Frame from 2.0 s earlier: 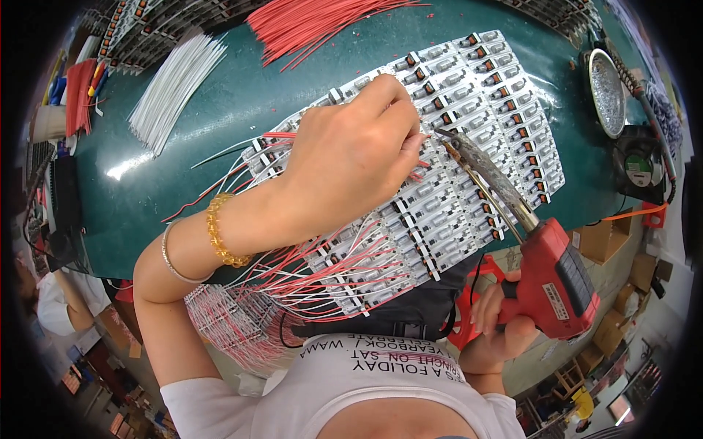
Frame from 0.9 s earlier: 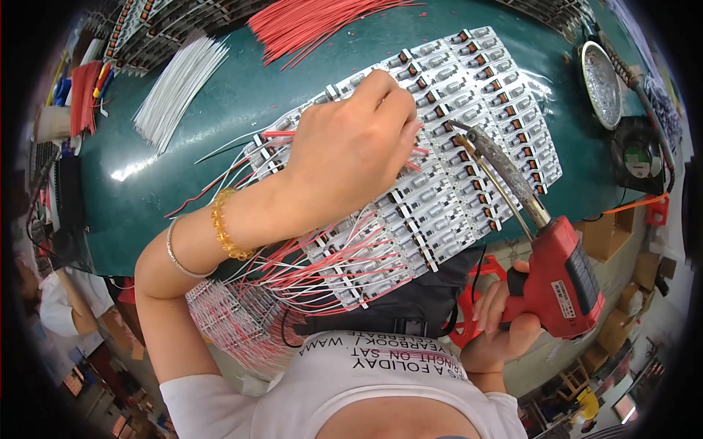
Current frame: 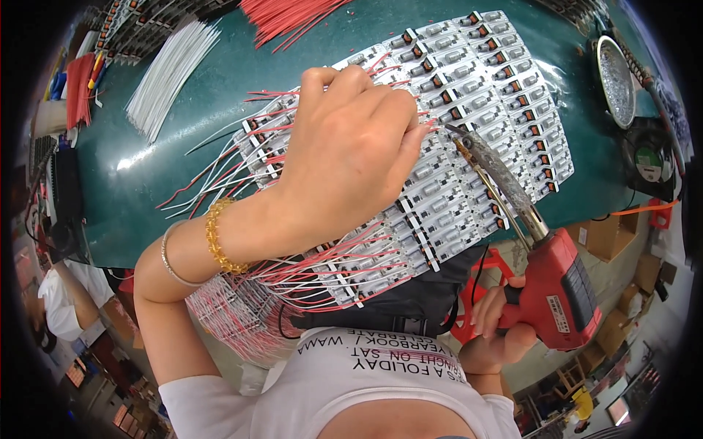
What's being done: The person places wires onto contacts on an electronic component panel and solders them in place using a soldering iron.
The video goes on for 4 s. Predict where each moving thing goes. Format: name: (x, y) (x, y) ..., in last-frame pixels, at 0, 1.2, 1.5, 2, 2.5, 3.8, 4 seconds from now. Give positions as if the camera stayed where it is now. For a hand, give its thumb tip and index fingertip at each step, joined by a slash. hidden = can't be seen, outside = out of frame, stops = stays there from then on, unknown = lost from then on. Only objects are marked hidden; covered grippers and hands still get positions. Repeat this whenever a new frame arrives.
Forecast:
red soldering gun: (551, 261) (625, 279) (655, 202) (570, 287) (540, 281) (537, 291) (534, 294)
small bunch of red wires: (343, 112) (349, 107) (363, 114) (356, 133) (353, 145) (361, 155) hidden
left hand: (413, 131)/(398, 136) (414, 134)/(400, 131) (417, 132)/(406, 131) (420, 145)/(408, 149) (422, 149)/(414, 156) (432, 163)/(421, 168) unknown
right hand: (528, 341)/(514, 268) (583, 347)/(587, 258) (640, 221)/(635, 195) (544, 362)/(538, 273) (519, 350)/(505, 286) (514, 362)/(512, 296) (512, 364)/(509, 301)

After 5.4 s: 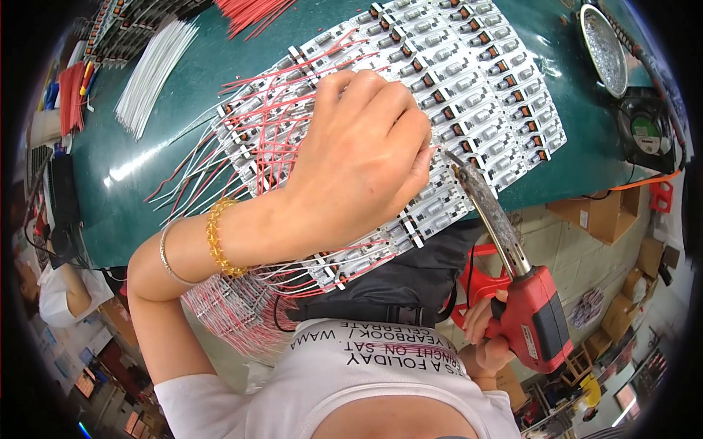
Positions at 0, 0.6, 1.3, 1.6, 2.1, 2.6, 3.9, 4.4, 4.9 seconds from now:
red soldering gun: (531, 292) (557, 276) (563, 268) (555, 300) (535, 291) (536, 295) (547, 307) (522, 307) (533, 308)
small bunch of red wires: hidden hidden (330, 4) (388, 170) (386, 170) (387, 172) (379, 203) stops
left hand: (412, 150)/(412, 147) (362, 39)/(359, 23) (355, 10)/(343, 17) (407, 162)/(402, 161) (413, 171)/(405, 170) (415, 170)/(411, 170) (405, 202)/(402, 201) (405, 200)/(397, 200) (405, 198)/(397, 198)
right hand: (487, 347)/(495, 290) (530, 344)/(524, 265) (535, 331)/(525, 260) (529, 362)/(522, 289) (520, 356)/(511, 287) (518, 356)/(509, 290) (520, 365)/(511, 306) (511, 368)/(506, 306) (513, 367)/(507, 303)

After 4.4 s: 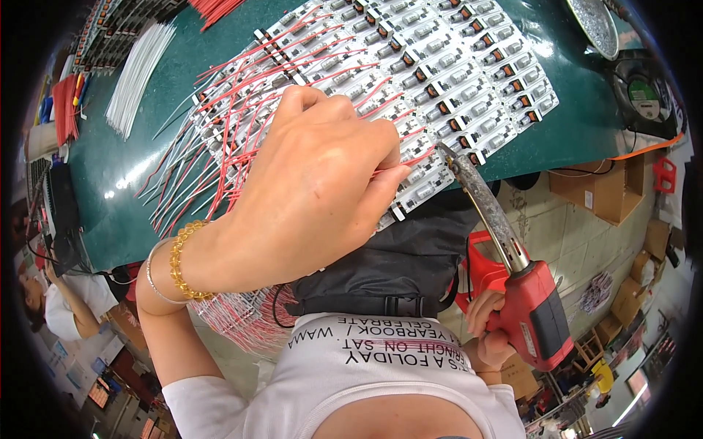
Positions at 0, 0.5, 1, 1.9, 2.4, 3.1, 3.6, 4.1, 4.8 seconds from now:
red soldering gun: (528, 288) (540, 289) (550, 299) (546, 297) (543, 304) (544, 304) (570, 280) (590, 233) (597, 213)
small bunch of red wires: (357, 176) (356, 176) (366, 188) (363, 190) (380, 197) (383, 198) outside hidden hidden
left hand: (386, 171)/(375, 171) (386, 169)/(375, 169) (412, 174)/(402, 184) (414, 174)/(402, 183) (431, 179)/(424, 186) (429, 185)/(423, 191) outside (192, 25)/(182, 20) (134, 44)/(135, 40)
right hand: (519, 356)/(510, 287) (521, 355)/(512, 285) (521, 361)/(517, 288) (518, 362)/(516, 288) (517, 366)/(517, 291) (517, 361)/(518, 285) (543, 347)/(535, 270) (568, 296)/(559, 231) (572, 272)/(565, 210)

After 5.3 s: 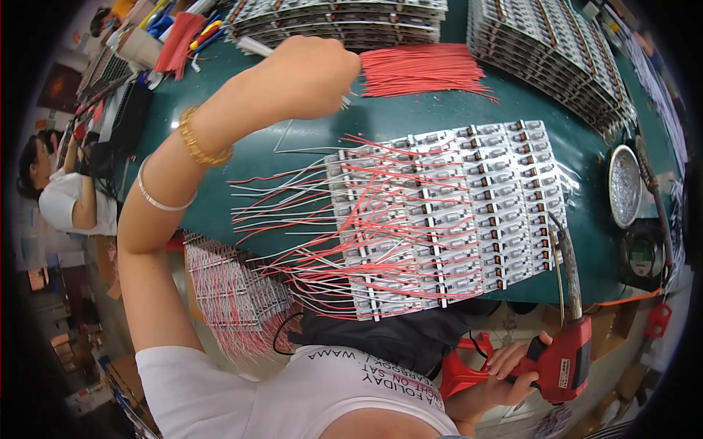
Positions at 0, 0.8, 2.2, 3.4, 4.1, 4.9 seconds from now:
red soldering gun: (571, 335) (552, 219) (648, 313) (545, 242) (553, 251) (538, 257)
small bunch of white wires: (299, 75) (396, 140) (404, 140) (394, 144) (394, 143) (399, 151)
left hand: (331, 87)/(324, 84) (439, 134)/(425, 132) (434, 131)/(426, 129) (439, 146)/(430, 143) (440, 145)/(431, 142) (446, 156)/(438, 152)
right hand: (541, 375)/(553, 325) (543, 288)/(527, 247) (618, 338)/(629, 295) (529, 303)/(515, 277) (527, 315)/(523, 265) (516, 322)/(511, 279)

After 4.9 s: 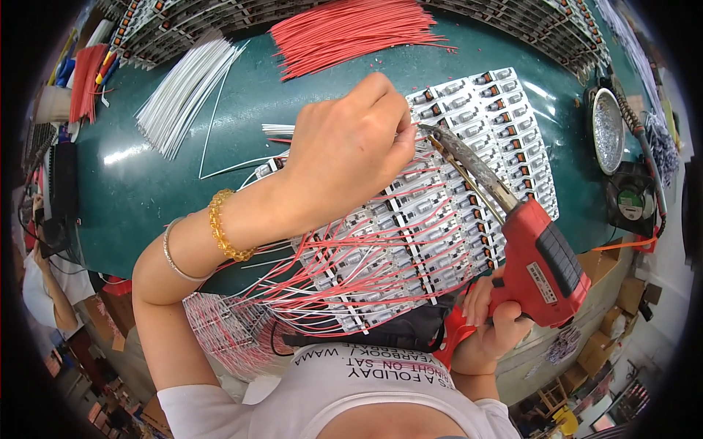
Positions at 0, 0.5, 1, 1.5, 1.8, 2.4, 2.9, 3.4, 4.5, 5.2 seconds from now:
red soldering gun: (531, 230) (546, 245) (546, 259) (540, 255) (542, 256) (531, 262) (542, 270) (540, 281) (546, 292) (534, 291)
small bunch of white wires: (345, 136) (344, 134) (349, 144) (349, 143) (349, 143) (355, 159) (356, 158) (364, 174) (369, 184) (368, 187)
left hand: (405, 130)/(393, 128) (408, 128)/(395, 127) (413, 143)/(403, 139) unknown
right hand: (517, 312)/(501, 253) (524, 322)/(510, 250) (527, 332)/(512, 259) (515, 329)/(504, 264) (521, 332)/(507, 259) (515, 336)/(499, 276) (518, 344)/(507, 272) (521, 351)/(511, 280) (522, 358)/(511, 289) (509, 360)/(504, 293)

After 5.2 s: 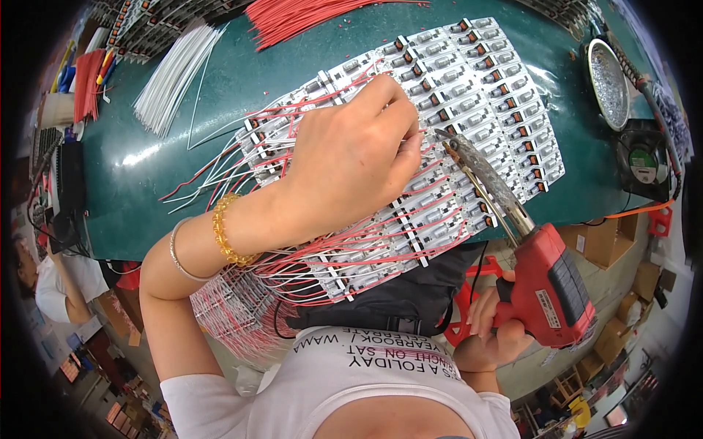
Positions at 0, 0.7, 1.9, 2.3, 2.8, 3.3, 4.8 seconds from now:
red soldering gun: (543, 255) (549, 259) (537, 276) (549, 274) (555, 277) (534, 278) (571, 259)
small bunch of white wires: (346, 143) (350, 144) (356, 155) (356, 154) (361, 161) (367, 173) hidden
left hand: (408, 137)/(399, 134) (408, 140)/(404, 134) (410, 154)/(406, 155) (410, 154)/(408, 153) (413, 169)/(417, 164) (422, 169)/(422, 168) (195, 64)/(190, 59)
right hand: (516, 336)/(509, 260) (518, 339)/(514, 256) (509, 347)/(504, 284) (520, 347)/(515, 269) (529, 350)/(518, 272) (516, 345)/(502, 290) (547, 315)/(538, 260)

